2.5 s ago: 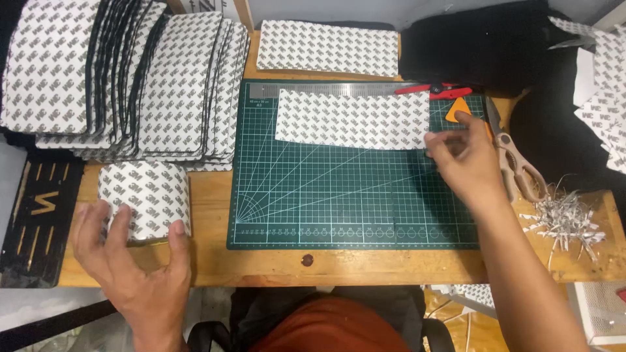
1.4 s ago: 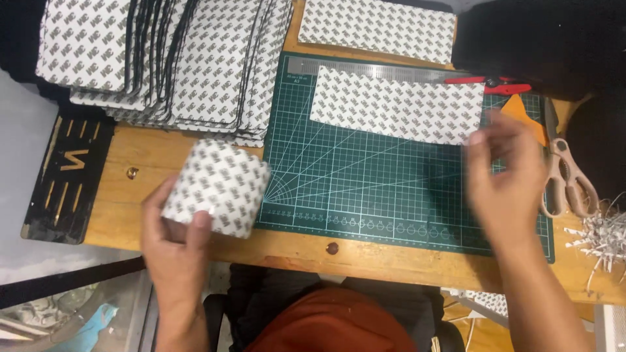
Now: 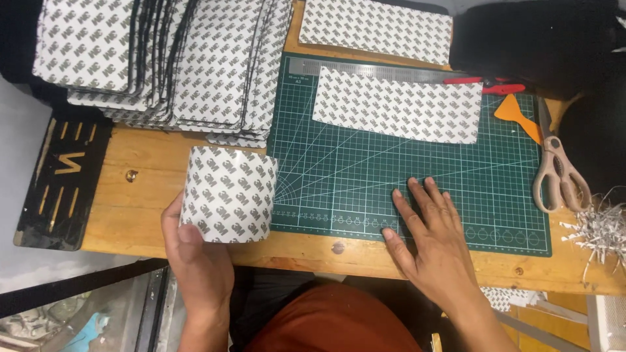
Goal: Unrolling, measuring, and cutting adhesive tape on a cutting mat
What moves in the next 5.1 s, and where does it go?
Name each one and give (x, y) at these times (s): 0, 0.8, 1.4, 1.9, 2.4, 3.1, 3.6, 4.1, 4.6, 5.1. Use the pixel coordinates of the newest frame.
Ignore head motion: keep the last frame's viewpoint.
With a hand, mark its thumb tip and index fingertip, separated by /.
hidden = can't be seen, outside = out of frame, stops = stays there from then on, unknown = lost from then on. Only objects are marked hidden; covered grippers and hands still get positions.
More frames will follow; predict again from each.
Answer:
wide roll of 3M adhesive tape: (229, 195) (227, 198) (228, 203) (227, 204) (229, 202) (295, 182) (316, 184) (307, 183) (293, 184) (294, 185)
left hand: (188, 230)/(190, 193) (189, 229)/(185, 193) (190, 240)/(188, 196) (190, 238)/(185, 196) (189, 232)/(186, 192) (248, 199)/(261, 180) (334, 215)/(301, 134) (298, 202)/(281, 141) (262, 197)/(266, 148) (261, 196)/(264, 147)
right hand: (386, 235)/(395, 192) (387, 236)/(397, 191) (385, 236)/(394, 192) (387, 234)/(396, 191) (386, 234)/(396, 190) (318, 243)/(349, 139) (337, 240)/(352, 152) (350, 210)/(347, 164) (344, 177)/(329, 152) (342, 170)/(330, 154)

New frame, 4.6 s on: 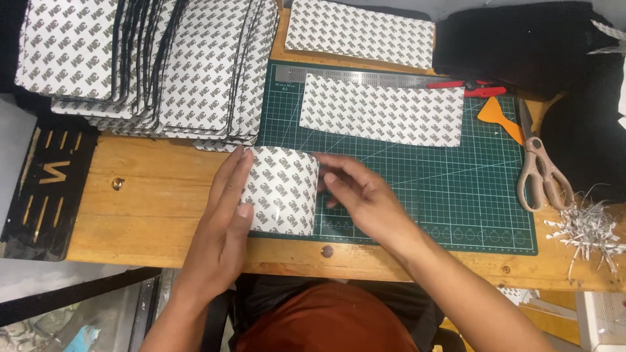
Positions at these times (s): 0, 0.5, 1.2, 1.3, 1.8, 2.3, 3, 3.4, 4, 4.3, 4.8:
wide roll of 3M adhesive tape: (278, 191) (278, 191) (268, 191) (265, 189) (268, 195) (279, 198) (281, 199) (286, 199) (292, 199) (292, 199) (260, 200)
left hand: (244, 205)/(249, 156) (244, 204)/(247, 154) (229, 201)/(229, 155) (256, 209)/(228, 154) (242, 201)/(234, 138) (269, 194)/(256, 151) (272, 199)/(252, 157) (287, 207)/(259, 156) (299, 212)/(268, 157) (299, 213)/(267, 157) (240, 226)/(256, 188)
right hand: (329, 182)/(314, 158) (327, 176)/(315, 160) (290, 246)/(307, 164) (291, 244)/(306, 158) (296, 247)/(313, 140) (300, 269)/(317, 185) (315, 246)/(316, 214) (327, 239)/(324, 230) (333, 235)/(331, 225) (351, 229)/(348, 218) (375, 231)/(378, 211)

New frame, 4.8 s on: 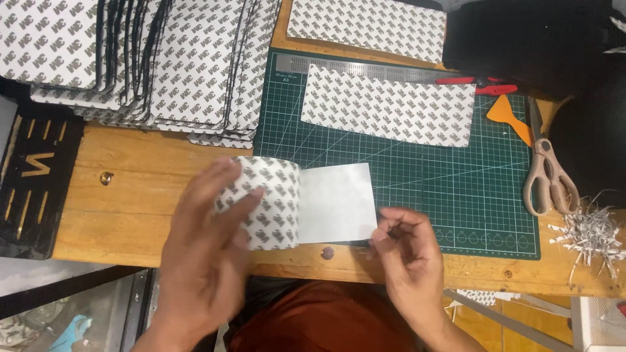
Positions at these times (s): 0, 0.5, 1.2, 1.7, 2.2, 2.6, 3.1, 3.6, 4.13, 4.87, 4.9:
wide roll of 3M adhesive tape: (260, 202) (205, 200) (182, 185) (191, 183) (197, 181) (192, 181) (199, 182) (202, 183) stops
left hand: (239, 232)/(257, 192) (253, 249)/(212, 202) (181, 220)/(135, 184) (215, 222)/(143, 185) (214, 222)/(147, 182) (186, 220)/(138, 182) (202, 225)/(151, 182) (194, 221)/(144, 185) (204, 224)/(151, 185) stops
right hand: (379, 234)/(383, 214) (390, 229)/(395, 210) (446, 230)/(453, 213) (463, 237)/(472, 221) (471, 235)/(482, 222) (480, 238)/(491, 225) (486, 237)/(497, 224) (487, 239)/(496, 226) (492, 239)/(500, 225) (495, 240)/(505, 224) (495, 240)/(506, 224)

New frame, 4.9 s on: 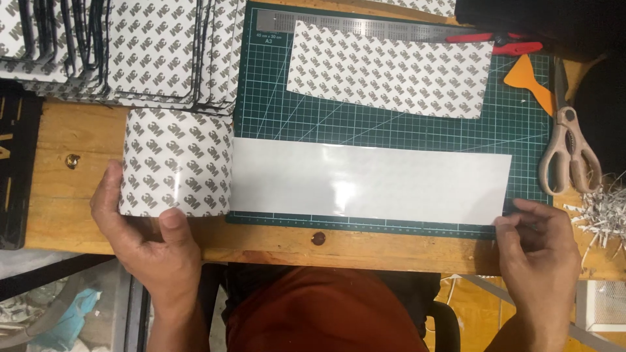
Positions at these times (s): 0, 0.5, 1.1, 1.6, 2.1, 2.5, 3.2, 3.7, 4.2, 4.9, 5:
wide roll of 3M adhesive tape: (178, 162) (182, 162) (181, 162) (184, 161) (181, 164) (187, 165) (204, 161) stops
single rectangular 3M-printed sheet: (389, 70) (389, 70) (389, 70) (389, 70) (389, 70) (389, 70) (389, 70) (394, 66) (444, 36) (422, 6) (415, 7)
left hand: (171, 215)/(111, 168) (178, 213)/(119, 167) (169, 212)/(119, 170) (163, 212)/(121, 169) (154, 216)/(118, 171) (154, 222)/(121, 171) (187, 219)/(130, 168) (149, 220)/(108, 171) (299, 237)/(286, 191) (499, 99)/(484, 72) (475, 95)/(466, 77)
right hand: (506, 222)/(519, 204) (508, 222)/(527, 205) (515, 221)/(538, 200) (518, 223)/(541, 202) (529, 226)/(537, 200) (559, 216)/(558, 202) (499, 88)/(523, 86) (485, 66)/(508, 50) (548, 40)/(562, 28) (488, 100)/(487, 71) (478, 103)/(478, 84)

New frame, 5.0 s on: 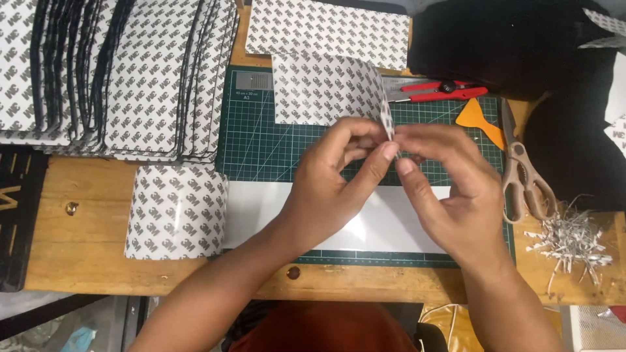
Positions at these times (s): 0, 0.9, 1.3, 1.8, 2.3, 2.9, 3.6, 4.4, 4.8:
single rectangular 3M-printed sheet: (337, 91) (361, 104) (403, 120) (346, 76) (388, 109) (453, 84) (404, 97) (400, 109) (398, 113)
left hand: (391, 156)/(387, 140) (390, 163)/(396, 147) (294, 119)/(327, 84) (328, 127)/(302, 87) (372, 173)/(359, 131) (363, 145)/(319, 97) (362, 148)/(364, 108) (383, 168)/(375, 117) (388, 169)/(380, 124)
right hand: (401, 159)/(398, 145) (429, 151)/(435, 127) (510, 144)/(520, 158) (566, 110)/(570, 90) (401, 191)/(402, 141) (540, 124)/(585, 91) (381, 181)/(397, 137) (405, 169)/(398, 150) (410, 166)/(402, 146)

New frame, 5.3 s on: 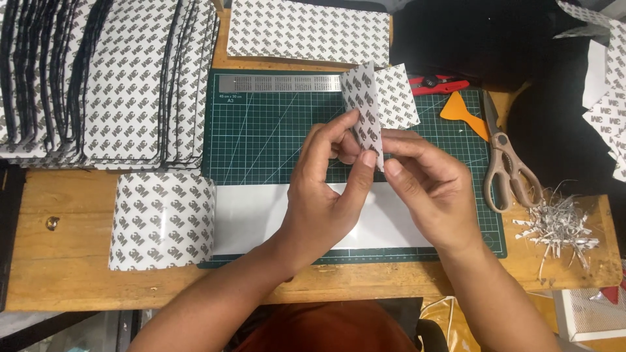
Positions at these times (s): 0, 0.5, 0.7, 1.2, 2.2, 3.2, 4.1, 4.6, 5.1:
single rectangular 3M-printed sheet: (374, 103) (382, 96) (381, 97) (381, 99) (383, 99) (380, 108) (385, 113) (385, 110) (380, 108)
left hand: (368, 156)/(358, 116) (376, 157)/(363, 117) (373, 154)/(364, 126) (372, 153)/(365, 133) (369, 151)/(367, 136) (364, 149)/(357, 149) (347, 137)/(359, 154) (380, 165)/(371, 138) (389, 178)/(384, 146)
right hand: (386, 167)/(376, 146) (387, 162)/(385, 133) (386, 162)/(388, 132) (383, 162)/(383, 144) (387, 165)/(383, 148) (382, 181)/(371, 163) (378, 183)/(371, 151) (395, 166)/(387, 150) (406, 157)/(401, 155)

